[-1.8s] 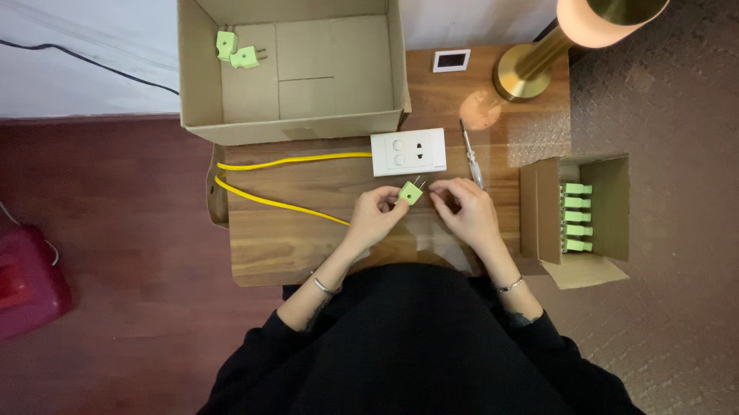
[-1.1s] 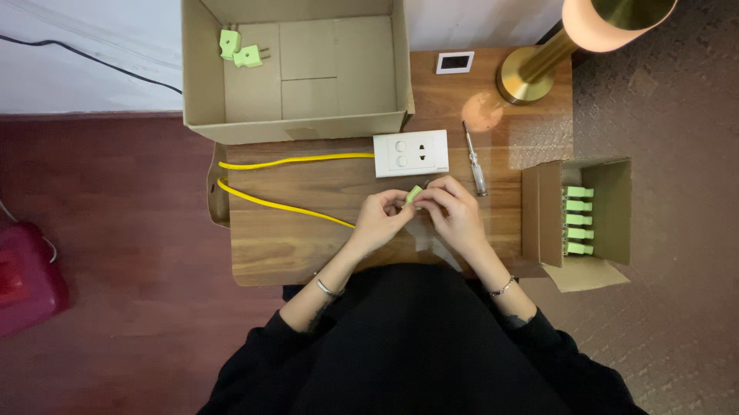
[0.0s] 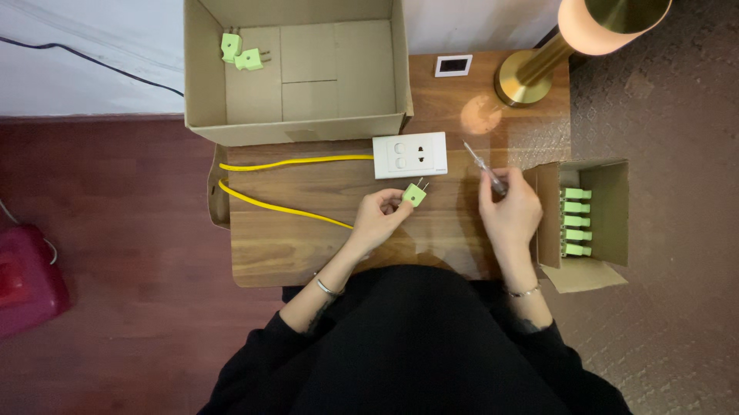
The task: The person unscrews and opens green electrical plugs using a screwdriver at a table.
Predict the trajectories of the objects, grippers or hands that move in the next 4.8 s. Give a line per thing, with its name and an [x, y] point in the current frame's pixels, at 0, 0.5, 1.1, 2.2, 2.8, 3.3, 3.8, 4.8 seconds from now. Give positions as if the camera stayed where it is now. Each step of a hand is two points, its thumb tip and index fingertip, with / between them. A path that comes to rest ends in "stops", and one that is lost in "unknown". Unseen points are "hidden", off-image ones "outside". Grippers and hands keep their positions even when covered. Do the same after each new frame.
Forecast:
clear-handled screwdriver: [485, 168] [459, 214] [448, 218] [444, 214] stops
right hand: [486, 178]/[495, 177] [466, 227]/[467, 220] [460, 232]/[453, 228] [454, 225]/[452, 212] [448, 222]/[450, 210] [452, 223]/[455, 207] [452, 228]/[453, 214] [449, 218]/[453, 203]

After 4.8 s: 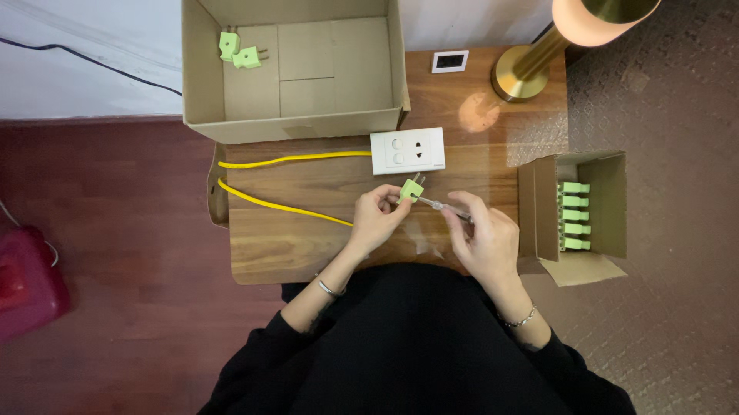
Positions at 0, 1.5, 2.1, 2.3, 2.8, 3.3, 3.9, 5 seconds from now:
right hand: [446, 212]/[450, 198] [447, 215]/[450, 207] [444, 209]/[457, 211] [443, 208]/[462, 208] [445, 213]/[453, 209] [438, 216]/[451, 206] [436, 214]/[447, 212] [451, 205]/[465, 212]

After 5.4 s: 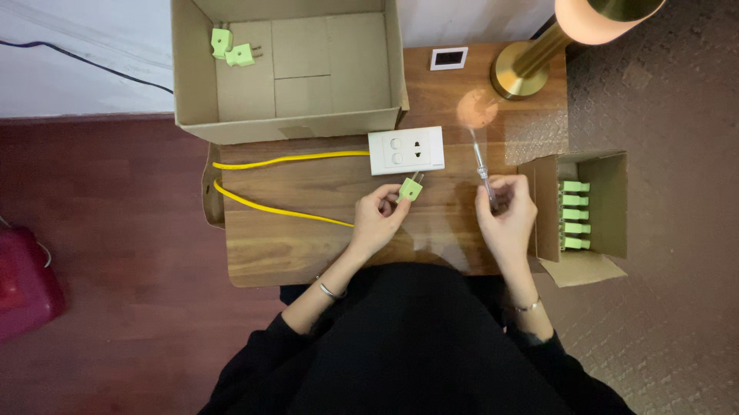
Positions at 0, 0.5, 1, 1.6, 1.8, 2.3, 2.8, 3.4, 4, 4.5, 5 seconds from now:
green two-pin plug: [411, 189] [412, 190] [416, 180] [436, 145] [437, 139] [431, 145] [421, 146] stops
clear-handled screwdriver: [483, 173] [476, 157] stops
yellow cable: [282, 211] [282, 212] [284, 205] [327, 175] [327, 160] [325, 164] stops
left hand: [405, 202]/[405, 190] [408, 202]/[405, 190] [410, 197]/[409, 187] [413, 200]/[414, 192] [405, 173]/[379, 153] [411, 170]/[385, 140] [409, 171]/[392, 140] [409, 171]/[396, 141] [395, 158]/[392, 145] [395, 157]/[381, 138] [389, 159]/[378, 136]
right hand: [481, 188]/[495, 186] [474, 171]/[485, 171] [423, 191]/[413, 189] [430, 148]/[433, 138] [429, 143]/[432, 133] [419, 152]/[428, 140] [410, 153]/[420, 140] stops

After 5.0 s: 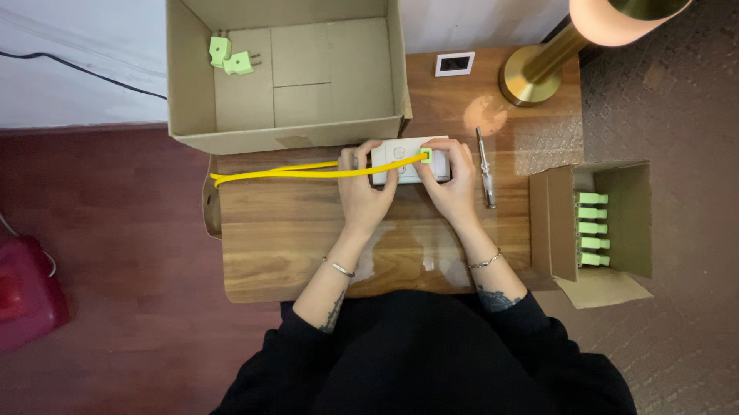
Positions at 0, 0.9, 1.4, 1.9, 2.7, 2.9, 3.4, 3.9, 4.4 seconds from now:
left hand: [393, 169]/[380, 145] [398, 174]/[385, 147] [398, 176]/[389, 148] [398, 176]/[390, 148] [411, 181]/[392, 148] stops

